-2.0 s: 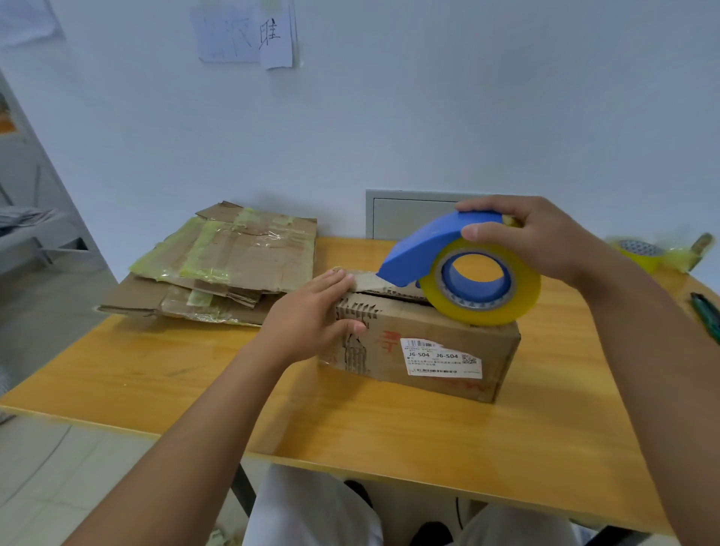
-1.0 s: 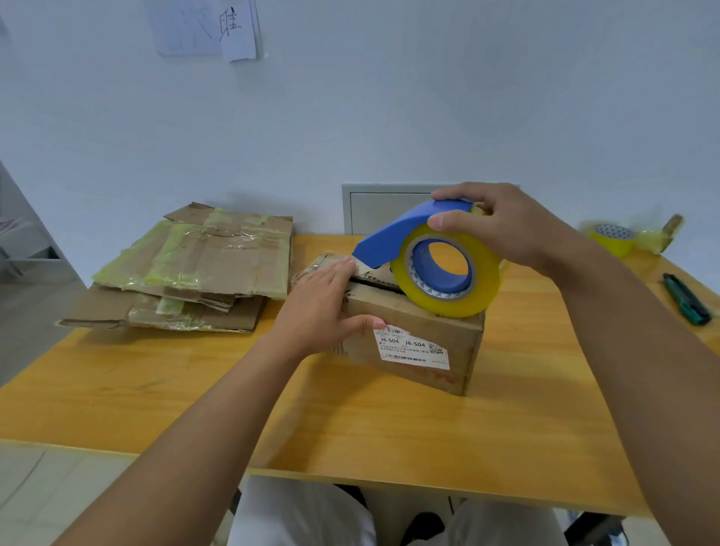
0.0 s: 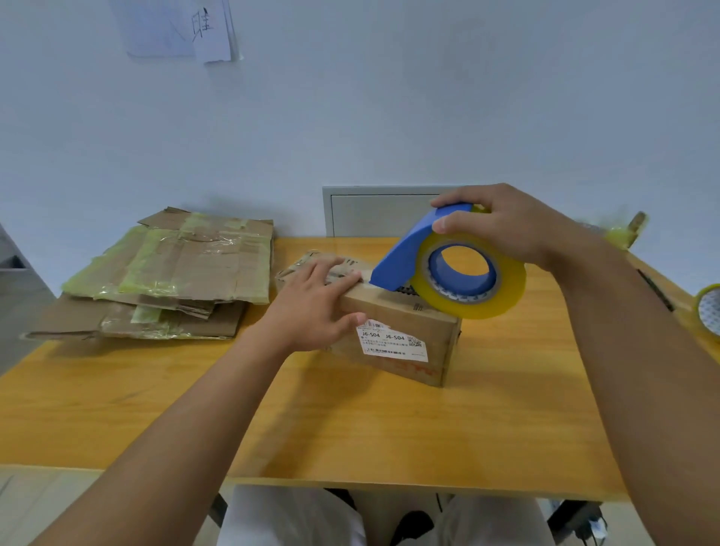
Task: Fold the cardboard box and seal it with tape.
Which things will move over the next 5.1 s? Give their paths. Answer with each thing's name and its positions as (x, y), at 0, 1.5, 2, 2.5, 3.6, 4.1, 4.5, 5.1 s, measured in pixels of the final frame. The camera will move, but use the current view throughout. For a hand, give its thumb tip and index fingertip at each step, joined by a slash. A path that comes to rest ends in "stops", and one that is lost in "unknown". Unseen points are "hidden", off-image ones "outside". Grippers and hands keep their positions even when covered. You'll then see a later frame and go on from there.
small brown cardboard box: (374, 320) (361, 305) (371, 286) (385, 282) (390, 279) (386, 280) (372, 281) (382, 290)
blue tape dispenser with yellow tape roll: (457, 261) (509, 301) (476, 301) (532, 358) (503, 370) (504, 361) (522, 280) (449, 227)
left hand: (368, 313)/(360, 266) (470, 332)/(414, 292) (426, 311)/(417, 278) (427, 306)/(429, 277) (435, 285)/(424, 279) (434, 296)/(423, 275) (438, 283)/(423, 268) (458, 313)/(421, 276)
right hand: (434, 220)/(425, 206) (523, 273)/(514, 241) (487, 288)/(492, 247) (550, 361)/(552, 306) (499, 360)/(518, 309) (506, 318)/(524, 297) (534, 262)/(562, 236) (456, 202)/(487, 175)

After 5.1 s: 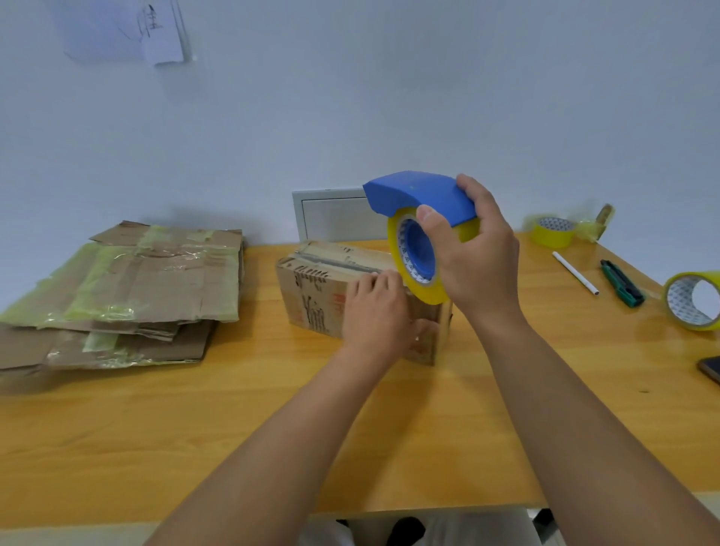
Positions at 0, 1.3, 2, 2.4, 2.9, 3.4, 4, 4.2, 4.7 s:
small brown cardboard box: (358, 299) (352, 294) (340, 299) (317, 288) (317, 292) (335, 294) (311, 302) stops
blue tape dispenser with yellow tape roll: (423, 232) (386, 229) (387, 233) (421, 296) (431, 321) (443, 322) (400, 277) (393, 278) (413, 285)
left hand: (437, 319)/(399, 283) (337, 297)/(324, 267) (298, 319)/(304, 289) (352, 297)/(311, 284) (337, 319)/(327, 293) (349, 314)/(341, 276) (318, 237)/(337, 280) (315, 256)/(325, 263) (310, 265)/(313, 269)
right hand: (429, 206)/(460, 177) (389, 207)/(412, 183) (398, 202)/(415, 181) (431, 290)/(454, 258) (434, 325)/(463, 289) (448, 314)/(471, 288) (438, 249)/(431, 223) (431, 250)/(424, 222) (439, 268)/(435, 222)

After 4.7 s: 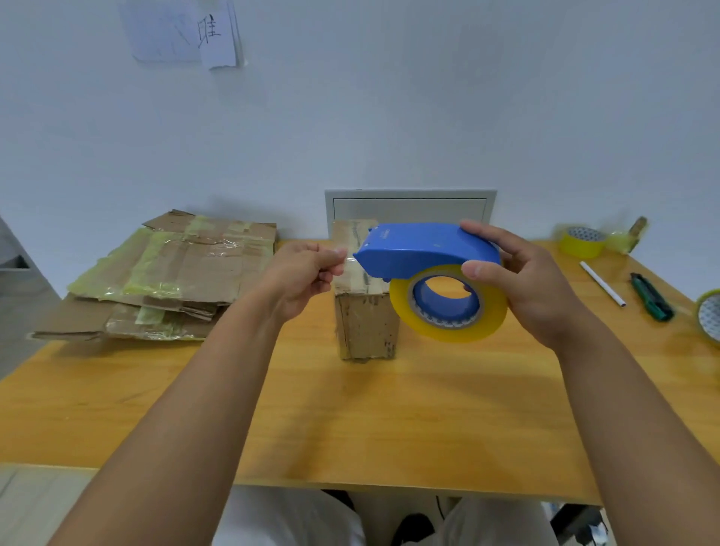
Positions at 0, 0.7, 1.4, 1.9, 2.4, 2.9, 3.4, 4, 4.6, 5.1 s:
small brown cardboard box: (363, 289) (363, 289) (363, 289) (363, 289) (363, 289) (348, 284) (354, 268) (375, 274) (373, 270) (367, 272)
blue tape dispenser with yellow tape roll: (439, 279) (410, 298) (447, 283) (440, 287) (437, 304) (432, 310) (413, 314) (470, 328) (437, 326) (428, 326)
left hand: (343, 257)/(345, 261) (314, 261)/(308, 276) (317, 267)/(313, 281) (318, 277)/(313, 292) (318, 277)/(300, 305) (336, 298)/(332, 267) (368, 313)/(360, 272) (363, 300)/(357, 280) (376, 288)/(362, 281) (372, 286)/(361, 278)
right hand: (464, 264)/(462, 222) (426, 280)/(428, 245) (465, 258)/(451, 227) (454, 264)/(442, 236) (454, 280)/(440, 255) (452, 286)/(442, 262) (426, 293)/(429, 269) (482, 313)/(474, 283) (421, 300)/(417, 284) (408, 290)/(408, 284)

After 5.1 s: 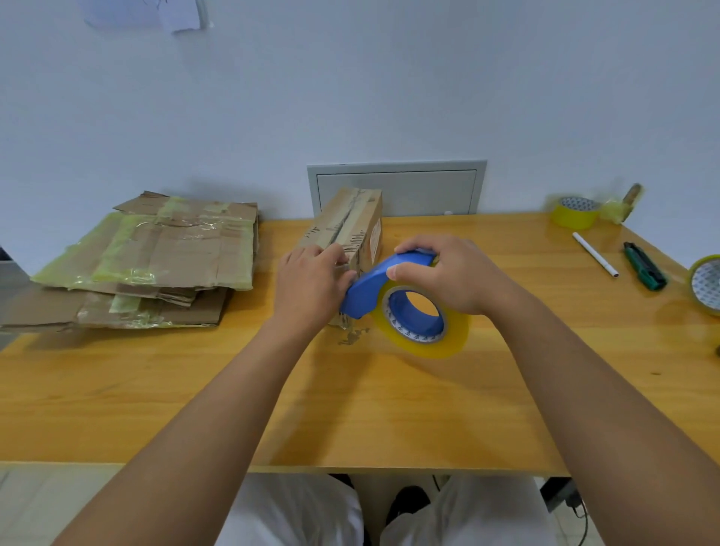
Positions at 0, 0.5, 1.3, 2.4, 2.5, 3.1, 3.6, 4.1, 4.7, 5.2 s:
small brown cardboard box: (342, 248) (341, 247) (333, 249) (328, 247) stops
blue tape dispenser with yellow tape roll: (412, 303) (411, 297) (427, 268) (412, 271) stops
left hand: (355, 264)/(343, 256) (355, 268)/(344, 255) (354, 285)/(343, 258) (348, 283)/(342, 260) (355, 273)/(347, 252) (355, 253)/(347, 252) (358, 261)/(350, 249) (339, 271)/(342, 252) (327, 256)/(332, 251) (328, 267)/(324, 245)
right hand: (390, 266)/(391, 259) (374, 266)/(382, 258) (419, 243)/(442, 221) (405, 266)/(438, 245) stops

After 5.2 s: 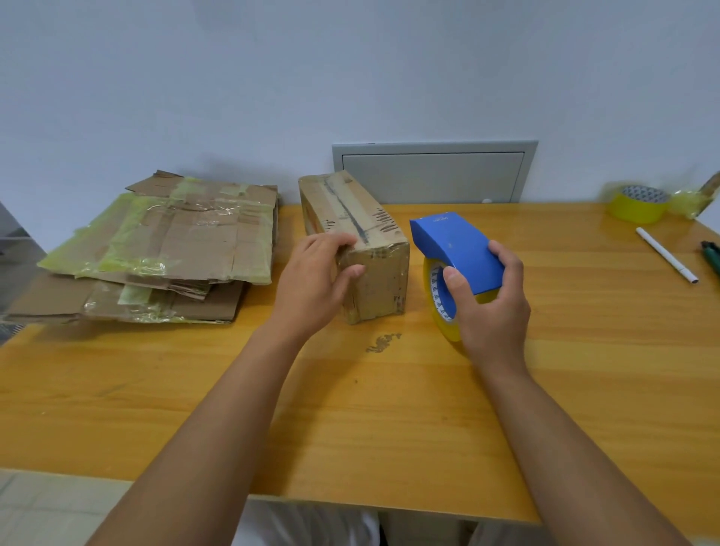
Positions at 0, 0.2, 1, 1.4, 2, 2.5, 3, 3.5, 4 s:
small brown cardboard box: (356, 243) (356, 244) (357, 243) (357, 244) (341, 244) stops
left hand: (357, 264)/(353, 238) (347, 267)/(352, 240) (338, 257)/(356, 243) (352, 260)/(356, 245) (358, 256)/(350, 245) (368, 253)/(355, 244) (351, 258)/(355, 240) (348, 257)/(353, 242) (369, 256)/(356, 247)

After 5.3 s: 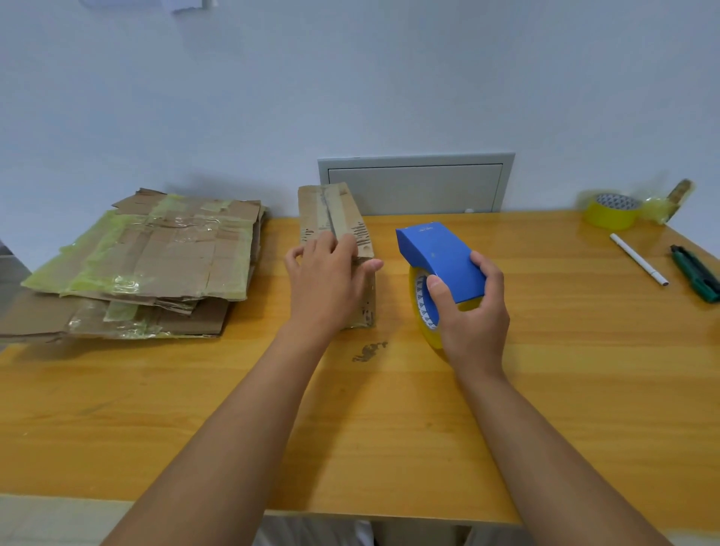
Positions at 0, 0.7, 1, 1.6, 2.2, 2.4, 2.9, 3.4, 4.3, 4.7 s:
small brown cardboard box: (336, 252) (337, 243) (334, 245) (360, 242) (354, 238) (357, 243) (348, 264) (347, 265) (358, 273) (354, 279)
blue tape dispenser with yellow tape roll: (442, 281) (452, 280) (451, 280) (467, 265) (474, 261) (474, 262) (449, 276) (444, 284) (443, 285) (451, 277)
left hand: (378, 255)/(354, 258) (313, 270)/(313, 238) (377, 253)/(357, 214) (415, 264)/(401, 217) (412, 246)/(368, 231) (390, 252)/(363, 238) (326, 284)/(332, 250) (317, 288)/(330, 269) (345, 304)/(338, 278) (343, 331)/(328, 269)
right hand: (434, 276)/(470, 253) (445, 273)/(482, 254) (445, 273)/(482, 254) (459, 268)/(502, 247) (471, 265)/(511, 245) (469, 263)/(510, 244) (442, 275)/(479, 251) (436, 278)/(473, 254) (436, 278)/(473, 255) (446, 254)/(477, 228)

